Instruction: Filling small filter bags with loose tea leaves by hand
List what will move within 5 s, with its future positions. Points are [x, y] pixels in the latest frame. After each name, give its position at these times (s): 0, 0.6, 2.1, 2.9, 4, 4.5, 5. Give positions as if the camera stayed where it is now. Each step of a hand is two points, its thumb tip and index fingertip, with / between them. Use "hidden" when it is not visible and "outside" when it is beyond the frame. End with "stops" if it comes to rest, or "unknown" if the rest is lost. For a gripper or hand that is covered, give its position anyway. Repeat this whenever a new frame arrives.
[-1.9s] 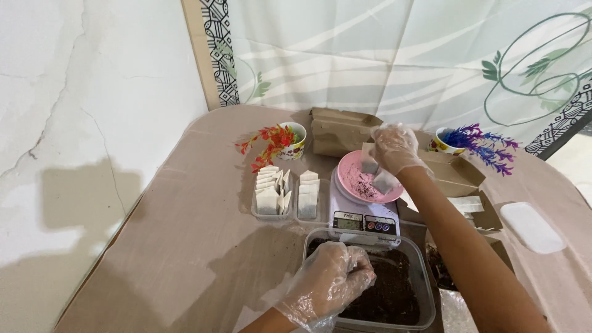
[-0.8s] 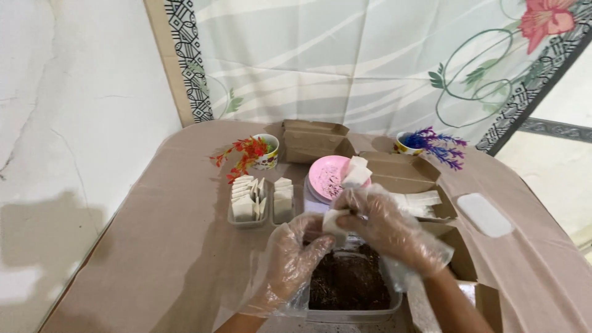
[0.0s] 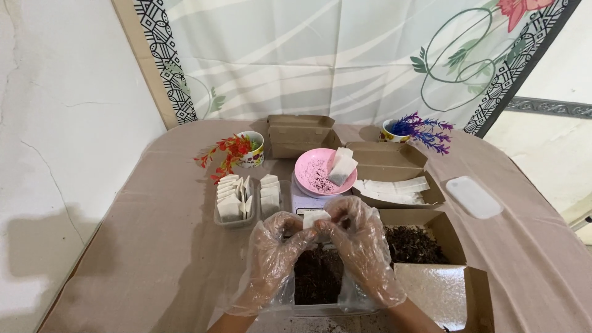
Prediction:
filled white tea filter bag: [315, 220] [311, 217] [314, 224] [321, 240] stops
left hand: [317, 229]/[307, 230] [316, 230]/[303, 232] [309, 226]/[307, 233] [313, 226]/[318, 231] [307, 229]/[317, 222] [315, 231]/[314, 226] [309, 229]/[311, 226]
right hand: [319, 220]/[326, 215] [320, 227]/[325, 218] [312, 239]/[310, 229] [328, 223]/[328, 220] [325, 225]/[323, 224] [328, 228]/[323, 222] [318, 230]/[316, 223]

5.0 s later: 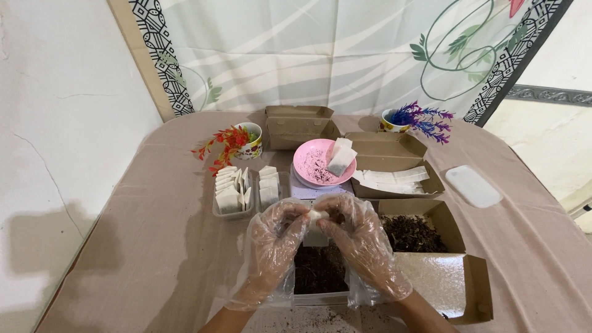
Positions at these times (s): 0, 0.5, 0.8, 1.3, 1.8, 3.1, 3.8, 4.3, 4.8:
filled white tea filter bag: [316, 228] [316, 229] [316, 232] [316, 233] [314, 233] [270, 199] stops
left hand: [308, 217]/[310, 214] [316, 223]/[317, 217] [316, 222]/[314, 220] [314, 222]/[314, 216] [314, 221]/[311, 219] [331, 259]/[332, 260] [322, 248]/[326, 255] [321, 245]/[325, 250] [322, 239]/[325, 245]
right hand: [317, 217]/[315, 211] [324, 214]/[319, 213] [320, 216]/[315, 215] [319, 214]/[314, 216] [319, 216]/[314, 217] [275, 193]/[282, 186] [284, 164]/[277, 173] [359, 141]/[347, 140] [345, 130]/[345, 133]

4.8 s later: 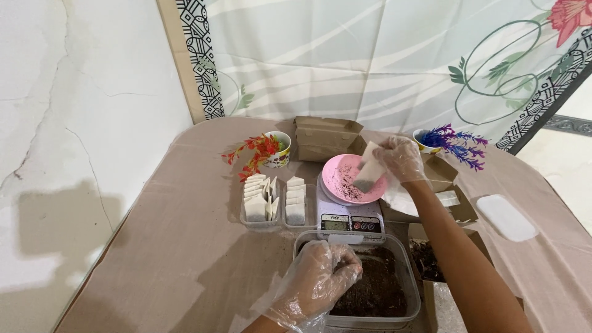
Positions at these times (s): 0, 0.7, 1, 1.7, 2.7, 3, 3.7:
filled white tea filter bag: [370, 169] [357, 226] [346, 231] [348, 252] [356, 254] [355, 249] [351, 245]
left hand: [356, 266]/[359, 273] [358, 251]/[351, 223] [345, 245]/[345, 235] [343, 236]/[345, 235] [349, 240]/[352, 230] [352, 242]/[351, 229] [351, 245]/[349, 232]
right hand: [378, 150]/[376, 153] [365, 213]/[364, 213] [349, 228]/[358, 229] [351, 237]/[347, 234] [357, 235]/[350, 235] [357, 237]/[349, 236] [355, 244]/[348, 237]

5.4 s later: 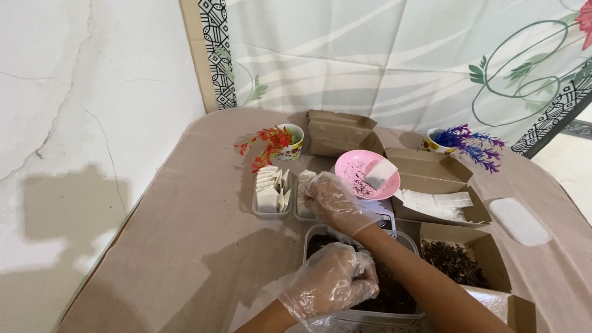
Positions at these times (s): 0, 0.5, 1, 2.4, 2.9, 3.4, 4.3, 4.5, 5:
filled white tea filter bag: [308, 200] [311, 204] [309, 205] [306, 207] [307, 206] [309, 205] [323, 207] stops
left hand: [372, 287]/[372, 288] [375, 288]/[375, 289] [370, 289]/[373, 290] [377, 293]/[375, 294] [379, 295]/[376, 294] [377, 292]/[375, 292] [339, 211]/[356, 221] [330, 212]/[351, 224] [330, 215]/[345, 223]
right hand: [315, 189]/[317, 192] [314, 189]/[314, 194] [328, 192]/[318, 189] [323, 187]/[319, 190] [317, 186]/[328, 192] [317, 200]/[310, 202] [391, 249]/[371, 255] [368, 245]/[352, 251] [387, 257]/[377, 263]

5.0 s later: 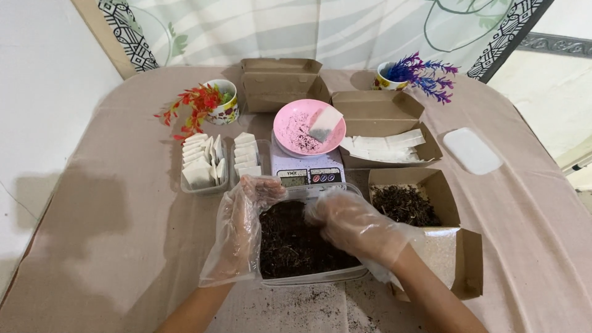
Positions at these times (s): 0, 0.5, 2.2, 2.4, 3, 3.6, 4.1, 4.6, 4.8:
left hand: [253, 181]/[274, 187] [241, 177]/[270, 187] [244, 181]/[257, 180] [245, 180]/[261, 183] [245, 174]/[274, 187] [242, 180]/[270, 183] [246, 174]/[276, 186] [247, 180]/[270, 183] [245, 179]/[257, 182]
right hand: [326, 214]/[319, 221] [323, 215]/[322, 222] [341, 223]/[351, 232] [335, 229]/[332, 218] [347, 216]/[341, 213] [340, 225]/[329, 205] [330, 234]/[326, 234] [346, 234]/[341, 235] [341, 246]/[336, 248]

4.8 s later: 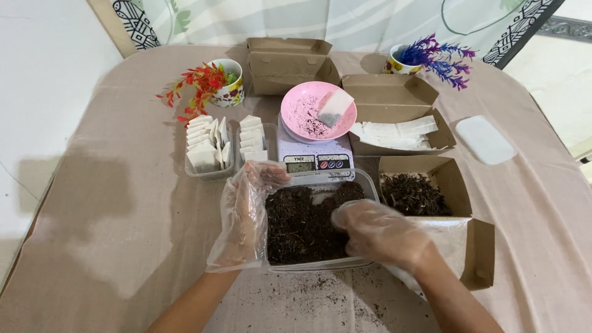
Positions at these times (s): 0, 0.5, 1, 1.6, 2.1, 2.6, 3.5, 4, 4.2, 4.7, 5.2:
left hand: [253, 165]/[265, 169] [246, 164]/[276, 174] [249, 167]/[273, 168] [249, 168]/[262, 164] [243, 166]/[282, 170] [243, 166]/[281, 170] [244, 166]/[279, 169] [244, 166]/[281, 169] [241, 167]/[271, 169] [243, 166]/[273, 167] [247, 166]/[274, 166]
right hand: [349, 236]/[344, 237] [302, 230]/[286, 218] [325, 200]/[323, 195] [358, 191]/[341, 193] [342, 202]/[330, 196] [326, 195]/[324, 203] [355, 201]/[352, 194] [338, 215]/[340, 206] [313, 218]/[307, 204] [328, 202]/[321, 200] [433, 182]/[416, 181]

